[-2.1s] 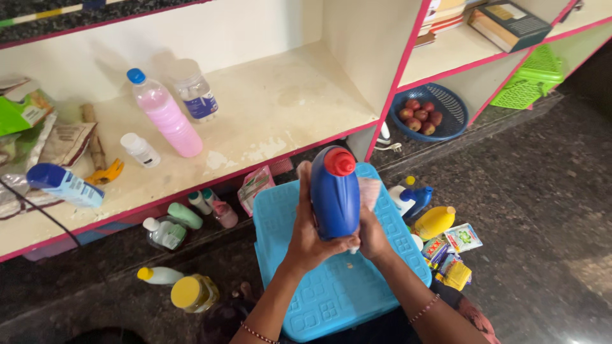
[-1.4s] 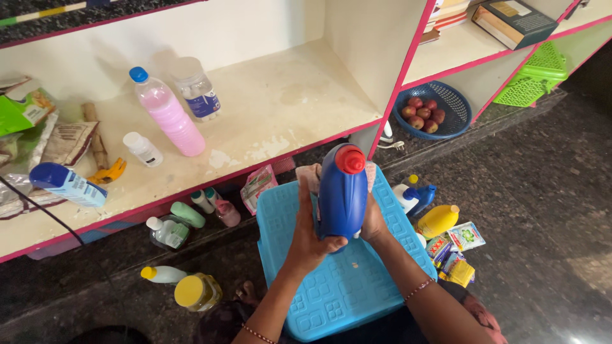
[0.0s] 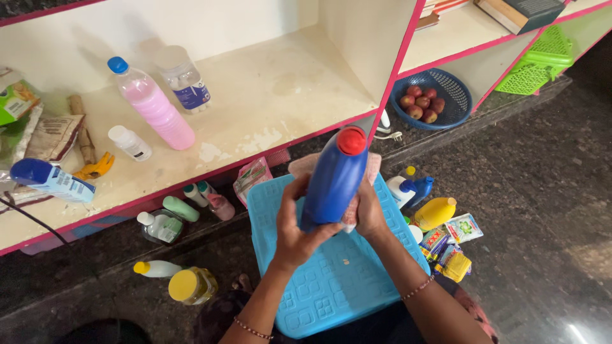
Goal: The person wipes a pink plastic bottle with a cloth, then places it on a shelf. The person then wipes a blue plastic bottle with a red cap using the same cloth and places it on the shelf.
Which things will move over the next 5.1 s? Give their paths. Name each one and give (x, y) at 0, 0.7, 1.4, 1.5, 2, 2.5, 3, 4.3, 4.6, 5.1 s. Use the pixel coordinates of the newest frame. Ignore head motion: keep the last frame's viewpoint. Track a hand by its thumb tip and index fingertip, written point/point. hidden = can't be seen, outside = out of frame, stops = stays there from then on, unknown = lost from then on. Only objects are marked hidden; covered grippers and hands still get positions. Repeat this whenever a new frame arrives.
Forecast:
blue plastic bottle with red cap: (336, 180) (327, 202) (335, 199) (337, 199) (340, 202) (339, 188) (338, 190) (360, 158) (343, 161) (349, 174)
pink cloth: (365, 172) (370, 194) (361, 231) (361, 233) (383, 230) (386, 188) (385, 184) (341, 199) (332, 210) (424, 180)
left hand: (340, 225)/(307, 175) (279, 224)/(284, 174) (297, 223)/(269, 165) (298, 218)/(277, 163) (297, 203)/(320, 186) (317, 211)/(302, 187) (346, 226)/(303, 202) (347, 233)/(326, 205) (346, 228)/(309, 184) (339, 210)/(315, 175)
right hand: (361, 173)/(344, 169) (371, 192)/(347, 188) (357, 192)/(342, 196) (361, 193)/(345, 200) (348, 244)/(346, 241) (360, 212)/(352, 223) (377, 194)/(362, 190) (333, 241)/(335, 215) (322, 241)/(325, 221) (415, 178)/(419, 168)

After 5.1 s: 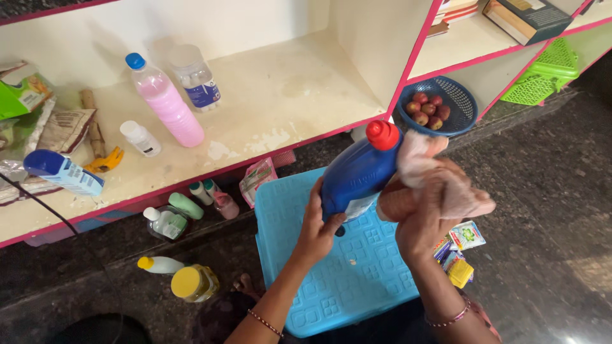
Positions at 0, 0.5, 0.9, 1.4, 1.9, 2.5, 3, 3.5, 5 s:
blue plastic bottle with red cap: (359, 175) (356, 179) (344, 200) (366, 200) (362, 198) (356, 198) (365, 198) (337, 187) (347, 186)
pink cloth: (435, 183) (389, 201) (387, 191) (406, 173) (396, 174) (393, 183) (406, 171) (381, 182) (375, 179)
left hand: (347, 211)/(324, 174) (323, 204)/(309, 162) (309, 193)/(314, 170) (377, 232)/(334, 168) (372, 231)/(331, 173) (377, 239)/(337, 178) (380, 255)/(346, 179) (321, 210)/(318, 170) (374, 225)/(323, 174)
right hand: (427, 182)/(430, 172) (394, 182)/(376, 177) (390, 207)/(363, 197) (428, 190)/(391, 172) (411, 183)/(380, 169) (389, 182)/(369, 175) (411, 181)/(389, 165) (355, 228)/(372, 177) (367, 187)/(353, 176)

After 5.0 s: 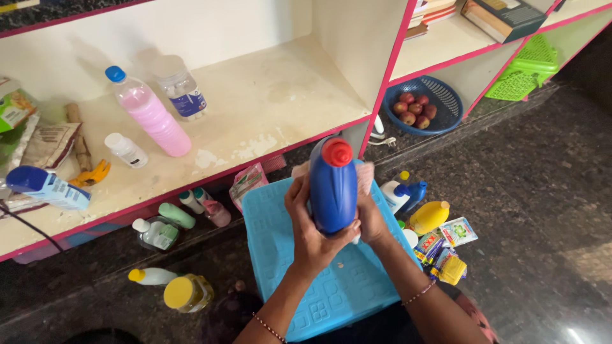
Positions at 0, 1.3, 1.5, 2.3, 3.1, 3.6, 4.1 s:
blue plastic bottle with red cap: (334, 186) (340, 191) (342, 188) (329, 209) (334, 208) (335, 202) (330, 234)
pink cloth: (363, 178) (391, 179) (385, 172) (371, 194) (370, 210) (375, 196) (351, 191)
left hand: (361, 224)/(306, 176) (348, 223)/(312, 178) (343, 221)/(311, 181) (295, 206)/(314, 176) (311, 235)/(305, 180) (350, 250)/(299, 182) (358, 243)/(317, 180)
right hand: (355, 186)/(342, 176) (361, 222)/(362, 205) (370, 207)/(361, 198) (375, 229)/(354, 214) (359, 245)/(345, 231) (366, 237)/(368, 202) (335, 232)/(334, 175)

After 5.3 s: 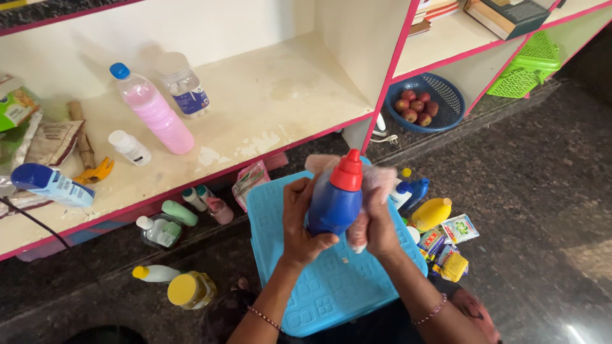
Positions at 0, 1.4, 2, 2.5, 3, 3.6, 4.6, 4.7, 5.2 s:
blue plastic bottle with red cap: (336, 198) (335, 211) (329, 197) (338, 191) (324, 192) (330, 187) (346, 196) (351, 197) (340, 198)
pink cloth: (373, 187) (383, 205) (370, 205) (380, 217) (368, 205) (372, 210) (383, 150) (371, 144) (371, 147)
left hand: (342, 243)/(318, 176) (333, 243)/(295, 178) (350, 227)/(310, 191) (320, 217)/(305, 185) (302, 207)/(306, 182) (356, 238)/(296, 163) (351, 239)/(341, 175) (353, 239)/(345, 175) (354, 235)/(338, 174)
right hand: (378, 192)/(355, 183) (386, 215)/(360, 191) (355, 241)/(372, 190) (366, 216)/(350, 236) (348, 237)/(349, 233) (374, 222)/(353, 212) (371, 185)/(373, 139) (359, 172)/(358, 137) (339, 164)/(365, 133)

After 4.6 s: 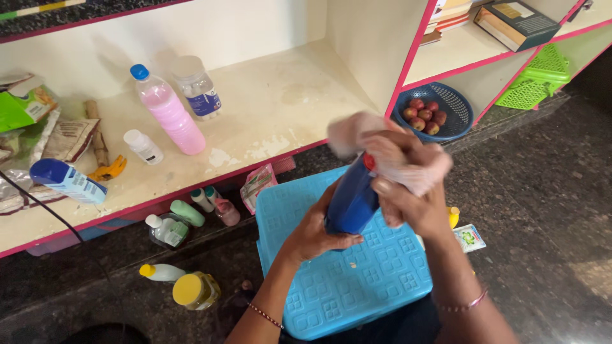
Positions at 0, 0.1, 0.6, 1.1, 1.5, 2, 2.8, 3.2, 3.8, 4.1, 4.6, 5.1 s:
blue plastic bottle with red cap: (352, 198) (357, 200) (346, 201) (359, 192) (359, 191) (360, 187) (365, 192) (367, 194) (371, 192) (352, 190) (345, 209) (345, 196)
pink cloth: (392, 153) (380, 147) (379, 150) (398, 154) (389, 192) (401, 196) (423, 190) (418, 171) (337, 171) (390, 194) (389, 199) (384, 204)
left hand: (356, 240)/(347, 177) (358, 241)/(351, 178) (359, 237)/(344, 176) (358, 243)/(345, 183) (368, 240)/(320, 169) (368, 250)/(337, 174) (335, 209)/(314, 170) (370, 229)/(323, 173) (383, 235)/(318, 173) (370, 222)/(325, 170) (339, 242)/(347, 191) (359, 232)/(326, 182)
right hand: (380, 187)/(382, 142) (368, 174)/(367, 140) (348, 166)/(374, 136) (402, 178)/(382, 150) (387, 185)/(367, 179) (384, 210)/(379, 200) (425, 190)/(407, 181) (445, 184)/(408, 159) (392, 190)/(374, 185) (380, 201)/(368, 187) (359, 214)/(376, 184) (380, 201)/(362, 189)

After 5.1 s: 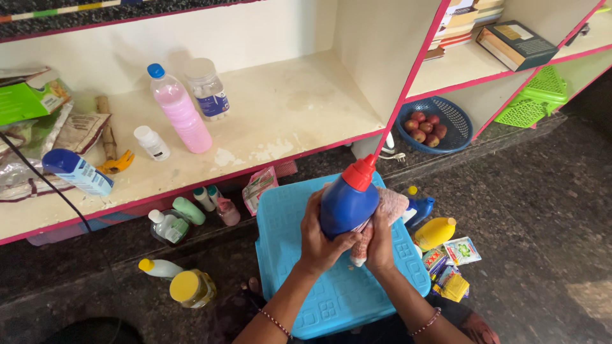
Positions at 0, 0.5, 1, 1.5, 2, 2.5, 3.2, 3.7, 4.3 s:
blue plastic bottle with red cap: (349, 201) (353, 201) (351, 202) (342, 199) (347, 212) (347, 195) (344, 193) (340, 188) (360, 203)
pink cloth: (385, 210) (398, 198) (394, 194) (364, 232) (380, 181) (391, 189) (395, 199) (384, 186) (379, 145)
left hand: (362, 234)/(331, 185) (363, 245)/(331, 188) (360, 239)/(329, 188) (310, 219)/(327, 179) (336, 233)/(349, 187) (352, 233)/(336, 186) (316, 198)/(313, 174) (374, 224)/(303, 176) (370, 237)/(335, 168)
right hand: (382, 207)/(365, 196) (384, 205)/(379, 180) (390, 199)/(374, 189) (320, 268)/(345, 234) (356, 216)/(400, 167) (379, 207)/(370, 197) (399, 205)/(380, 204) (385, 179)/(359, 175) (392, 145)/(367, 146)

